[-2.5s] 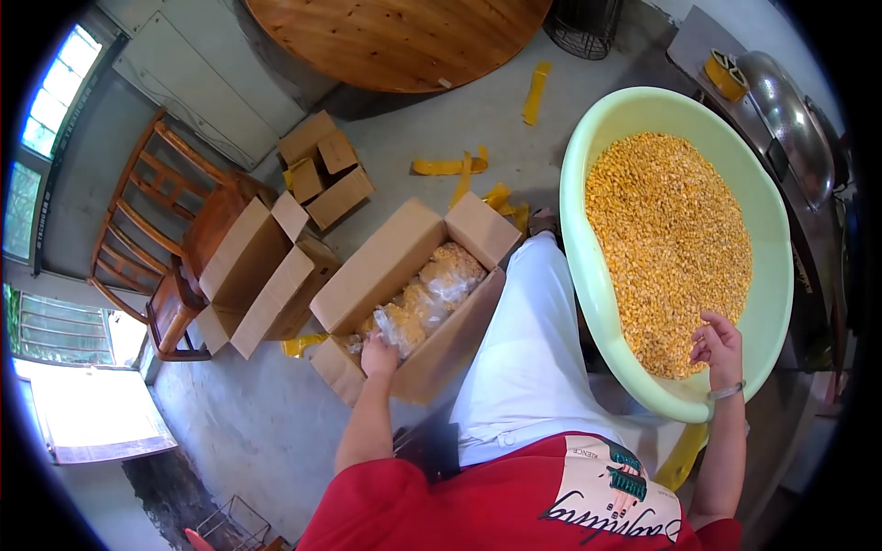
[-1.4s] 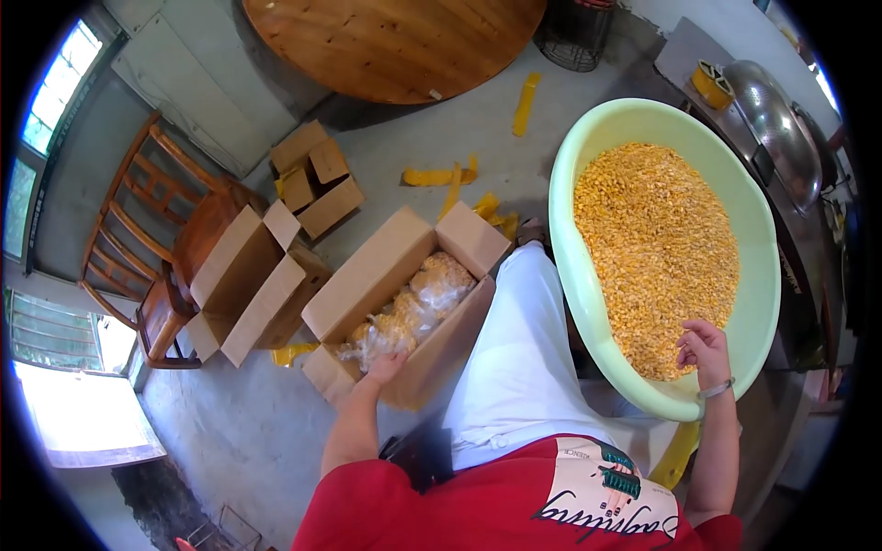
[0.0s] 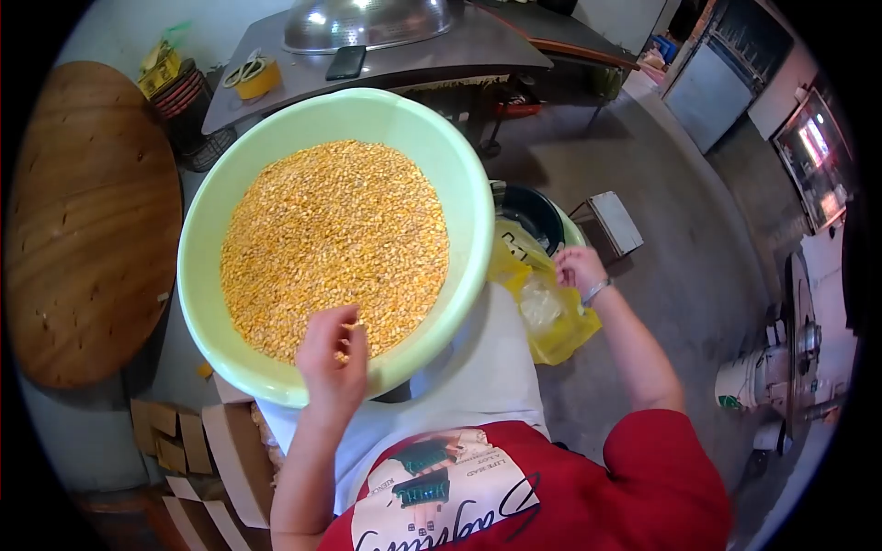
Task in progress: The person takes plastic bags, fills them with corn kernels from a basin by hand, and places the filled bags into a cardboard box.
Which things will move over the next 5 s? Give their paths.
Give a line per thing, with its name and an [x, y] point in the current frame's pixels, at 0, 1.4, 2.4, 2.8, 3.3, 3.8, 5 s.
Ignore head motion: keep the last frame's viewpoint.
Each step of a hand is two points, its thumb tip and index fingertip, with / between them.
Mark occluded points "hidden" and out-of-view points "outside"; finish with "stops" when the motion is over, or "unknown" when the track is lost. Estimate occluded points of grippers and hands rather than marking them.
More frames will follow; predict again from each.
yellow plastic shopping bag: [546, 300] [540, 298] [531, 315] stops
clear plastic bag: [540, 303] [540, 301] [543, 253] [396, 277] [288, 278] [297, 260] [311, 295]
left hand: [357, 330]/[355, 312] [417, 322]/[418, 309] [420, 335]/[413, 317] [412, 318]/[361, 261] [272, 260]/[272, 258] [257, 262]/[252, 268] [271, 296]/[274, 294]
right hand: [562, 262]/[558, 261] [554, 304]/[557, 303] [575, 262]/[572, 260] [439, 314]/[431, 316] [274, 292]/[274, 242] [325, 233]/[318, 232] [316, 300]/[315, 293]

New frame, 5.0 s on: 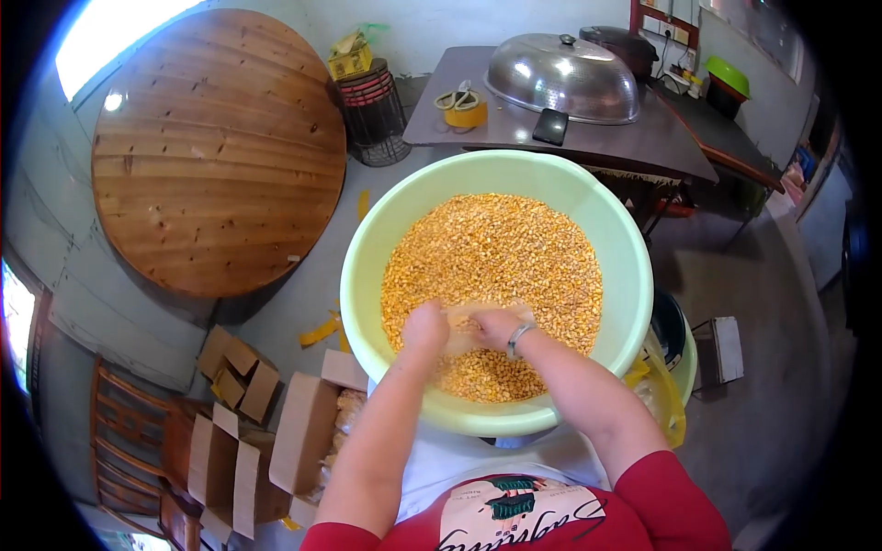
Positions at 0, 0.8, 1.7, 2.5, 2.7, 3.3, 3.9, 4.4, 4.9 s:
clear plastic bag: [469, 328] [477, 340] [481, 338] [472, 334] [472, 333] [483, 320] [481, 324] [487, 327] [478, 339]
left hand: [437, 315]/[439, 315] [440, 332]/[438, 325] [460, 360]/[462, 355] [438, 333]/[430, 319] [440, 328]/[436, 324] [452, 315]/[445, 322] [449, 323]/[445, 329] [457, 325]/[452, 329] [461, 328]/[454, 330]
right hand: [474, 335]/[474, 328] [489, 344]/[472, 339] [496, 339]/[490, 327] [494, 315]/[470, 299] [495, 327]/[475, 311] [549, 298]/[549, 278] [530, 316]/[536, 313] [506, 255]/[508, 267] [499, 313]/[496, 321]

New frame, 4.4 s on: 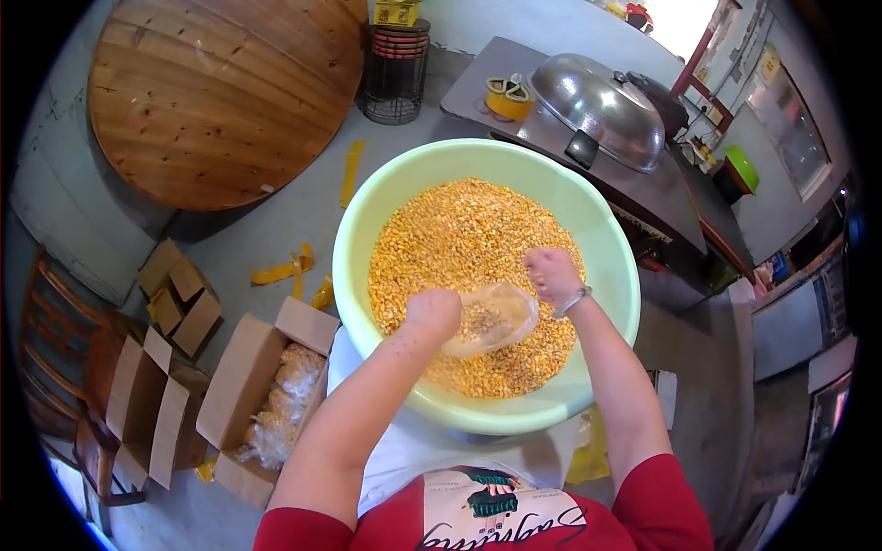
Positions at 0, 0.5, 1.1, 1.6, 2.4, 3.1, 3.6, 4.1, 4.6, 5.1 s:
clear plastic bag: [487, 320] [473, 329] [470, 327] [484, 318] [484, 321] [474, 331] [474, 329] [485, 319] stops
left hand: [456, 310]/[448, 312] [460, 314]/[450, 314] [445, 312]/[443, 311] [441, 307]/[438, 310] [439, 310]/[438, 311] [442, 314]/[440, 315] [439, 316]/[438, 315] stops
right hand: [530, 256]/[527, 268] [490, 308]/[485, 314] [482, 312]/[474, 314] [427, 371]/[418, 352] [437, 366]/[447, 371] [475, 307]/[474, 320] [479, 310]/[467, 304] [436, 363]/[424, 354] [427, 369]/[428, 365] [448, 327]/[451, 334]

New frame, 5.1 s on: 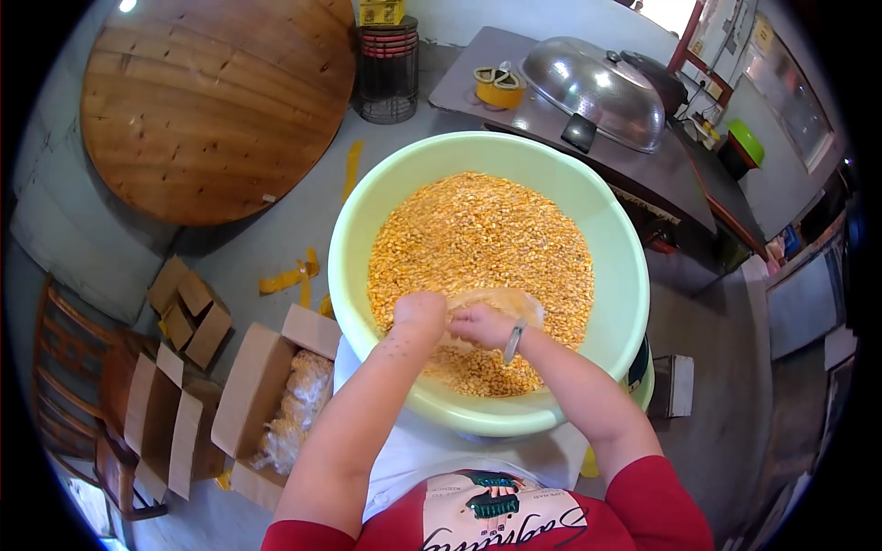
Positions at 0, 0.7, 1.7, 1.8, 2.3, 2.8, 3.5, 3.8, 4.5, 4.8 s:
clear plastic bag: [487, 320] [480, 327] [481, 323] [483, 323] [484, 324] [472, 330] [480, 328] [491, 326] stops
left hand: [434, 319]/[433, 316] [433, 318]/[432, 314] [434, 318]/[433, 316] [436, 318]/[434, 317] [436, 320]/[436, 316] [439, 321]/[438, 319] [442, 328]/[440, 322] [440, 325]/[440, 321] [449, 328]/[441, 323] [449, 323]/[442, 322]
right hand: [447, 327]/[452, 334] [455, 305]/[457, 316] [452, 384]/[459, 376] [453, 383]/[461, 378] [459, 368]/[463, 375] [480, 305]/[483, 310] [508, 333]/[493, 339] [487, 381]/[498, 374] [473, 376]/[484, 377] [472, 360]/[481, 369]

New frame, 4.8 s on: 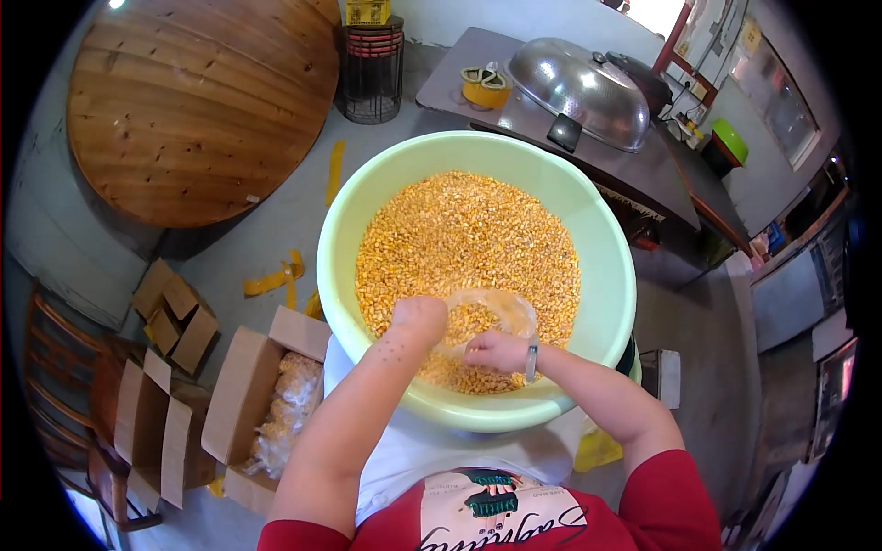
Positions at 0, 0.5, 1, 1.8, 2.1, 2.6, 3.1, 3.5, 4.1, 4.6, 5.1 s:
clear plastic bag: [481, 322] [470, 329] [468, 327] [481, 319] [480, 319] [479, 324] [474, 327] [465, 334] [479, 325] stops
right hand: [463, 358]/[473, 366] [460, 307]/[467, 313] [484, 313]/[470, 311] [438, 378]/[442, 372] [437, 373]/[444, 373] [451, 333]/[457, 339] [447, 321]/[456, 329] [458, 311]/[452, 313] [452, 385]/[456, 380] [447, 379]/[452, 379] [452, 330]/[470, 345]

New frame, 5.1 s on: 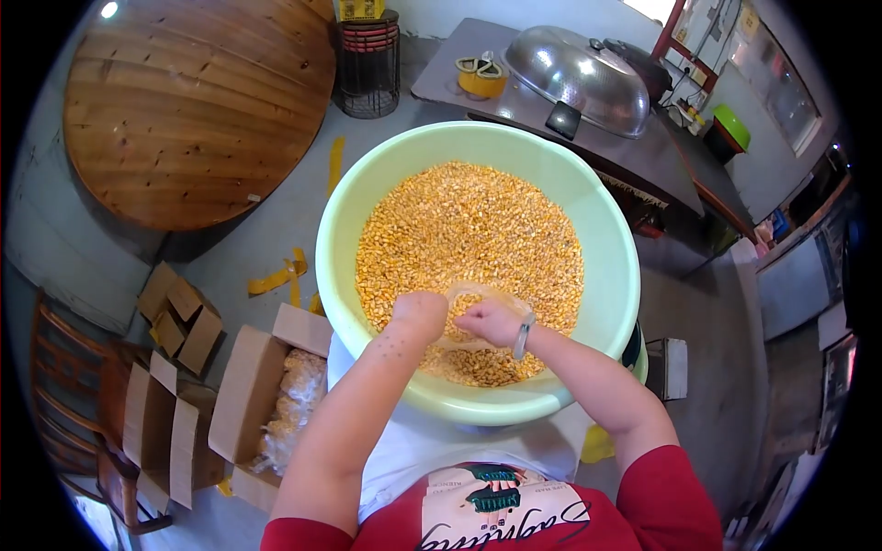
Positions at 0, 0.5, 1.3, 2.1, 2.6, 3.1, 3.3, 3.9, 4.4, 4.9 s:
clear plastic bag: [477, 320] [470, 319] [483, 313] [486, 316] [476, 319] [473, 319] [476, 321] [476, 324] [508, 349] [481, 367]
left hand: [433, 319]/[432, 317] [435, 316]/[434, 316] [435, 324]/[432, 316] [439, 316]/[435, 317] [438, 316]/[437, 316] [438, 317]/[438, 316] [437, 319]/[437, 315] [432, 307]/[434, 303] [491, 325]/[493, 313] [477, 351]/[472, 342]
right hand: [453, 322]/[472, 337] [474, 303]/[475, 309] [469, 362]/[474, 359] [458, 372]/[468, 373] [459, 300]/[471, 315] [463, 304]/[465, 303] [490, 292]/[490, 276] [526, 310]/[530, 315] [536, 325]/[520, 317] [484, 361]/[478, 341]

